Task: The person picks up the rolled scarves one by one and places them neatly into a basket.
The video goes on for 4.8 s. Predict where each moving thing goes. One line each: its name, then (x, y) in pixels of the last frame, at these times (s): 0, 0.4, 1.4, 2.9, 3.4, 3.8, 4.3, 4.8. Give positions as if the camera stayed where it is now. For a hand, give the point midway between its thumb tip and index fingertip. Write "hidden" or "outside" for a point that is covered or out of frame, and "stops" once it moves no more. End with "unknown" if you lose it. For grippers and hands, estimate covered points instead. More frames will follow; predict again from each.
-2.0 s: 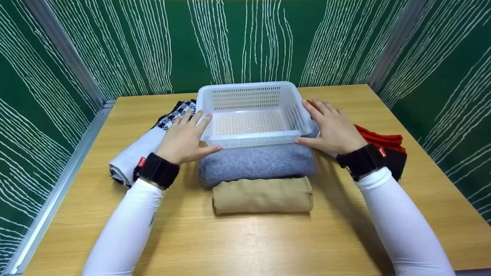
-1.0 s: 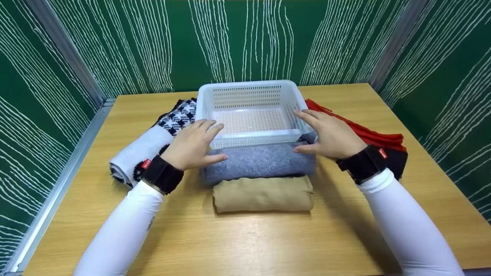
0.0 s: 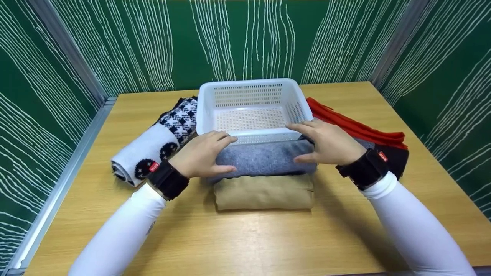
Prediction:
left hand: (246, 153) (250, 158) (250, 174) (252, 191) (251, 192) (251, 194) (248, 193) (247, 190)
right hand: (300, 143) (299, 149) (298, 169) (298, 191) (296, 193) (296, 195) (298, 191) (297, 191)

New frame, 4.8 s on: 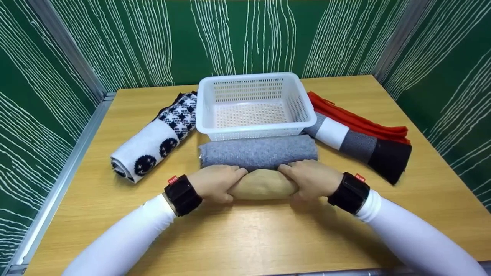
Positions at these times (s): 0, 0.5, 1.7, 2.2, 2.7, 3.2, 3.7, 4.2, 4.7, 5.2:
tan rolled scarf: (263, 184) (262, 182) (262, 174) (264, 171) (265, 168) (266, 164) (267, 162) (267, 156) (267, 151) (267, 144)
left hand: (248, 186) (248, 183) (246, 176) (247, 174) (247, 170) (248, 168) (249, 166) (249, 160) (249, 154) (249, 147)
right hand: (298, 187) (298, 184) (298, 176) (300, 172) (300, 172) (300, 169) (301, 166) (303, 158) (304, 153) (303, 145)

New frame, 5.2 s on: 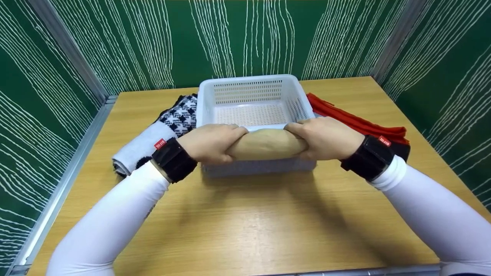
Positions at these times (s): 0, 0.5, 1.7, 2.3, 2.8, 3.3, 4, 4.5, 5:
tan rolled scarf: (266, 145) (266, 138) (262, 123) (261, 118) (260, 112) (259, 108) (259, 105) stops
left hand: (248, 148) (250, 140) (246, 129) (246, 123) (243, 118) (244, 113) (244, 108) stops
right hand: (302, 146) (304, 137) (299, 123) (298, 116) (296, 109) (296, 107) (291, 102) stops

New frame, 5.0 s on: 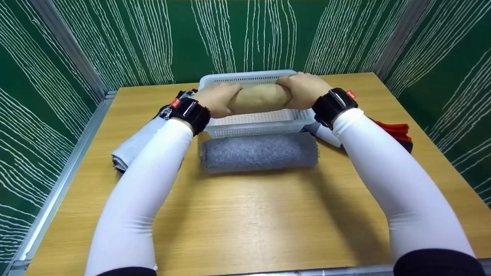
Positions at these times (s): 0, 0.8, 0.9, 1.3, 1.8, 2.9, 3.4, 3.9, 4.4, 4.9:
tan rolled scarf: (259, 99) (258, 102) (258, 103) (256, 107) (255, 112) (254, 117) stops
left hand: (246, 102) (245, 106) (245, 107) (243, 110) (242, 114) (239, 117) (237, 120) (239, 119) (238, 118) (236, 113)
right hand: (291, 97) (290, 101) (289, 102) (288, 106) (286, 111) (286, 114) (286, 114) (287, 114) (292, 113) (291, 110)

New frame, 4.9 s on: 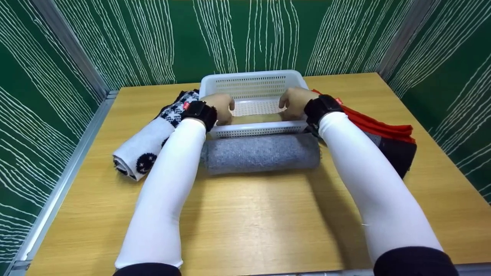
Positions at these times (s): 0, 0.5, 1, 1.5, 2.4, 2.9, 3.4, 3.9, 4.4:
left hand: (238, 114) (239, 106) (241, 108) (246, 111) (251, 125) (249, 134) (252, 142) (252, 150) (253, 153)
right hand: (293, 111) (293, 104) (290, 104) (286, 106) (286, 118) (285, 124) (285, 133) (287, 141) (288, 148)

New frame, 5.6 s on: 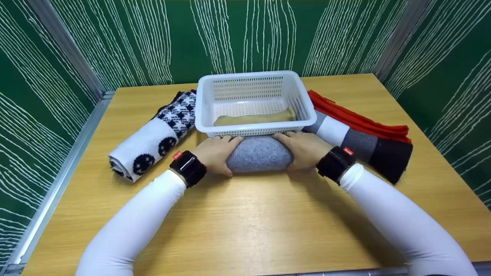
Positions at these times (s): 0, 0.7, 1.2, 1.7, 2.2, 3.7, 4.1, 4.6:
gray rolled wool scarf: (259, 153) (259, 153) (259, 153) (259, 152) (258, 150) (261, 133) (261, 127) (261, 119)
left hand: (247, 155) (246, 150) (245, 150) (243, 149) (242, 147) (243, 131) (244, 127) (243, 119)
right hand: (290, 152) (290, 148) (289, 146) (289, 146) (292, 141) (294, 127) (295, 122) (297, 116)

